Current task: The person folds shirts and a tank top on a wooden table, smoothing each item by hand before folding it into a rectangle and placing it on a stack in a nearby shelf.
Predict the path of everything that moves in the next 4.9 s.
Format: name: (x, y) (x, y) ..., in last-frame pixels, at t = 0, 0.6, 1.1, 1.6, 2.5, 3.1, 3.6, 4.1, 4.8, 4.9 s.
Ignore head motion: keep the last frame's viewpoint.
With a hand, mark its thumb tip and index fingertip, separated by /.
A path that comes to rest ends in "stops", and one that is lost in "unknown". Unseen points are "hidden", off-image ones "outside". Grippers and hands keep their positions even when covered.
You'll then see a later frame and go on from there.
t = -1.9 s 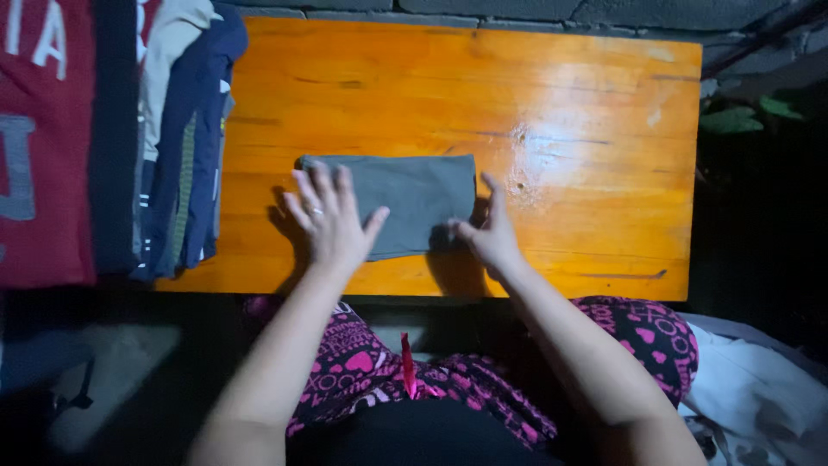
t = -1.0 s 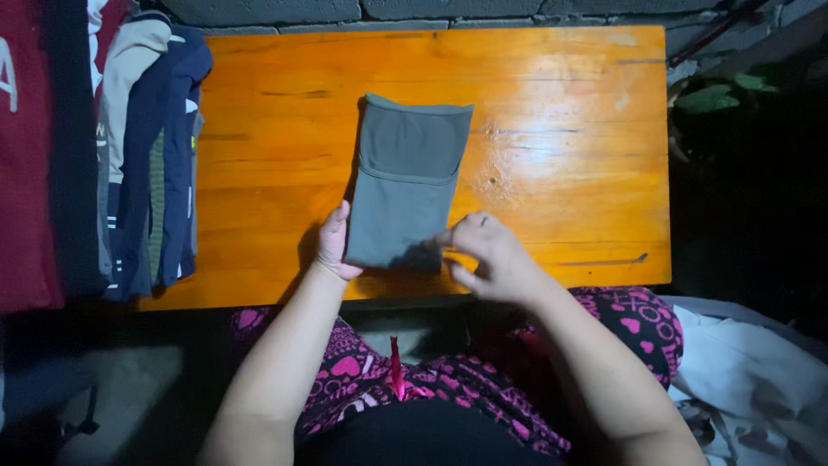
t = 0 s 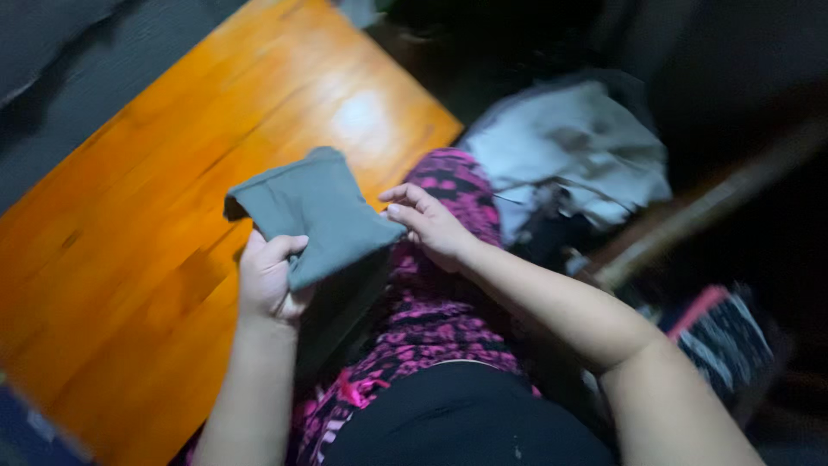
gray tank top: (317, 214) (679, 344) outside (778, 431) (766, 386) (766, 386) (766, 386) (766, 386) hidden hidden
white ruffled blouse: (569, 149) (569, 149) (569, 149) (569, 149) (569, 149) (569, 149) (565, 142) (541, 167) (253, 202) (241, 204)
left hand: (300, 242)/(290, 187) (658, 341)/(688, 300) (632, 426)/(670, 392) (613, 427)/(658, 393) (603, 419)/(647, 385) (637, 325)/(657, 309) (576, 240)/(580, 226) (538, 197)/(538, 165) (120, 299)/(73, 305) (134, 316)/(85, 316)
right hand: (393, 210)/(386, 198) (785, 369)/(822, 301) outside outside/(812, 453) (718, 423)/(770, 404) (690, 324)/(725, 275) (597, 182)/(623, 151) (523, 233)/(533, 199) (371, 131)/(367, 114) (341, 124)/(339, 106)

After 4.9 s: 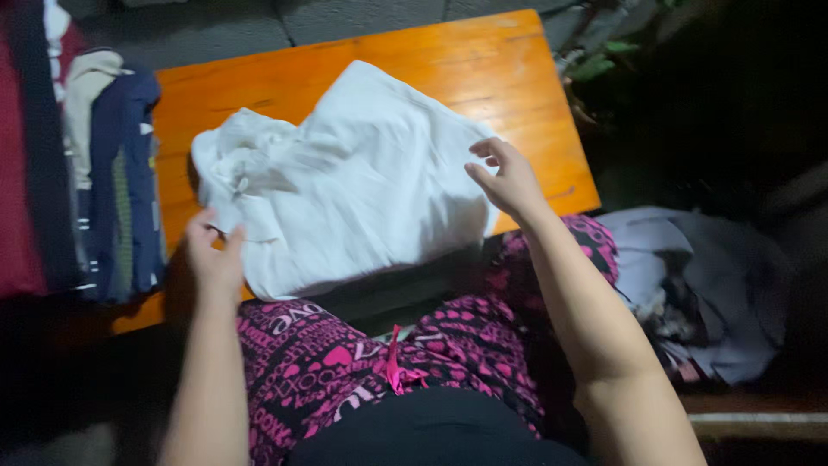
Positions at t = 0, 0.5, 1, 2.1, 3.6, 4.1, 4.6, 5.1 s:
white ruffled blouse: (356, 188) (354, 179) (338, 187) (332, 124) (316, 127) (337, 136) (333, 126) (351, 137)
left hand: (239, 230)/(210, 211) (279, 244)/(278, 218) (346, 140)/(353, 110) (183, 195)/(179, 184) (226, 153)/(204, 134) (231, 150)/(214, 147) (249, 146)/(241, 133) (152, 155)/(69, 93)
right hand: (470, 170)/(477, 155) (440, 157)/(457, 118) (434, 140)/(439, 128) (454, 169)/(449, 161) (461, 117)/(465, 107) (458, 114)/(471, 92) (469, 118)/(468, 105) (670, 56)/(668, 63)

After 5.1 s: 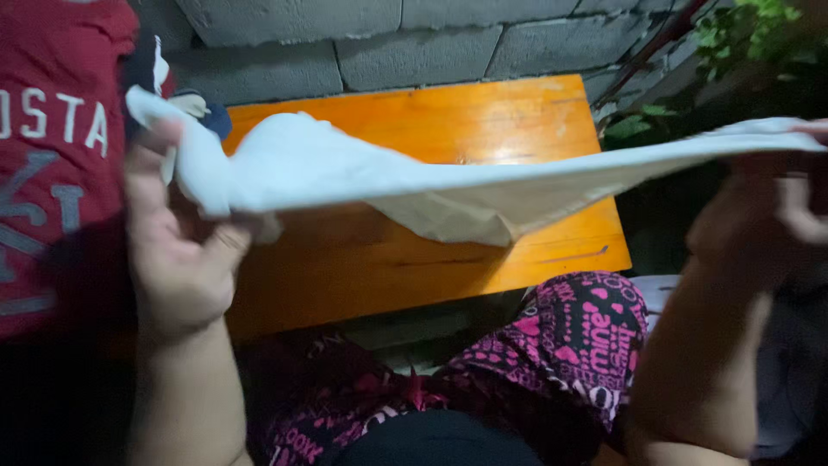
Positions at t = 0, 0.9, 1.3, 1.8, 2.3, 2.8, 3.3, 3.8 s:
white ruffled blouse: (414, 188) (459, 59) (426, 153) (406, 199) (381, 184) (387, 166) (387, 159) (384, 181)
left hand: (243, 210)/(182, 152) (208, 13)/(219, 16) (224, 170)/(248, 181) (284, 277)/(285, 273) (243, 241)/(230, 245) (318, 208)/(317, 191) (316, 175)/(309, 155) (311, 130)/(291, 110)
right hand: (768, 145)/(765, 152) outside (736, 239)/(731, 236) (641, 314)/(637, 308) (538, 164)/(545, 160) (520, 203)/(529, 173) (523, 206)/(532, 167) (495, 153)/(501, 133)

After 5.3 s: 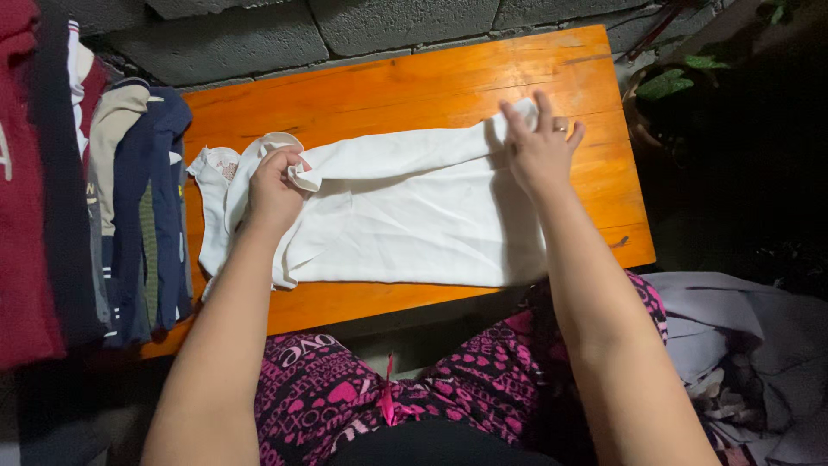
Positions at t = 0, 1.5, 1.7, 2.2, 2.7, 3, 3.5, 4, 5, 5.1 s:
white ruffled blouse: (388, 207) (419, 272) (419, 268) (407, 268) (446, 260) (497, 247) (489, 270) (489, 264) (391, 262) (394, 265)
left hand: (314, 184)/(306, 169) (450, 298)/(440, 254) (410, 255)/(381, 217) (254, 272)/(241, 262) (260, 307)/(261, 290) (258, 288)/(249, 268) (316, 305)/(300, 304) (283, 296)/(273, 285) (317, 254)/(321, 225) (303, 252)/(284, 213)
right hand: (513, 141)/(505, 113) (479, 282)/(486, 254) (470, 287)/(479, 249) (554, 271)/(603, 215) (651, 249)/(685, 225) (684, 246)/(709, 222) (644, 269)/(656, 216) (697, 265)/(720, 208) (498, 272)/(501, 249) (492, 267)/(496, 244)

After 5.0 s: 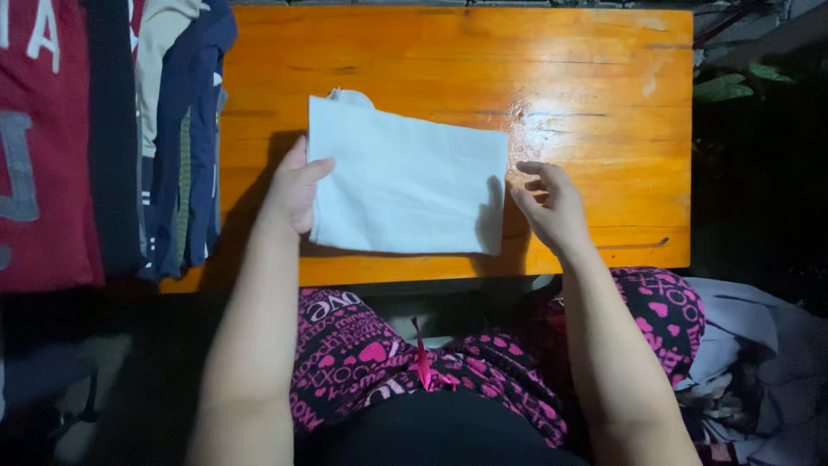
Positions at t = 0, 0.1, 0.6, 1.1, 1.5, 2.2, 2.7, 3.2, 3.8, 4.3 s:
white ruffled blouse: (408, 179) (409, 184) (397, 182) (400, 182) (394, 188) (691, 335) outside outside outside outside
left hand: (333, 164)/(337, 134) (317, 162)/(297, 118) (411, 189)/(391, 141) (457, 219)/(434, 175) (451, 202)/(455, 199) (638, 326)/(677, 310) outside outside outside outside
right hand: (516, 192)/(520, 169) (512, 185)/(518, 161) (420, 215)/(442, 165) (472, 202)/(501, 150) (449, 242)/(452, 193) (741, 349)/(662, 292) outside outside outside outside

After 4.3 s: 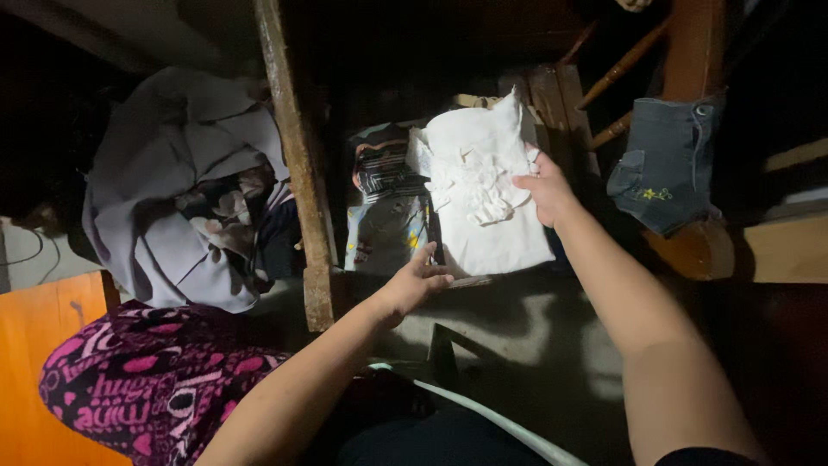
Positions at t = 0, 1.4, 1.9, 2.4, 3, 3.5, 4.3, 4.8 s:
white ruffled blouse: (481, 188) (364, 170) stops
lavender-gray garment: (168, 181) (188, 166) (119, 174) (140, 213) (162, 253) outside (52, 315) (45, 318)
black floral garment: (222, 214) (222, 214) hidden hidden hidden (108, 184) (61, 188) (61, 188)
pale pink garment: hidden hidden hidden hidden (194, 120) (194, 120) (233, 96) (54, 79)
left hand: (448, 280)/(431, 246) (129, 312)/(48, 290) (104, 320)/(23, 305) (58, 343)/outside outside outside (42, 271)/(34, 248) (30, 273)/(26, 249)
right hand: (511, 183)/(515, 143) (130, 216)/(110, 182) outside unknown

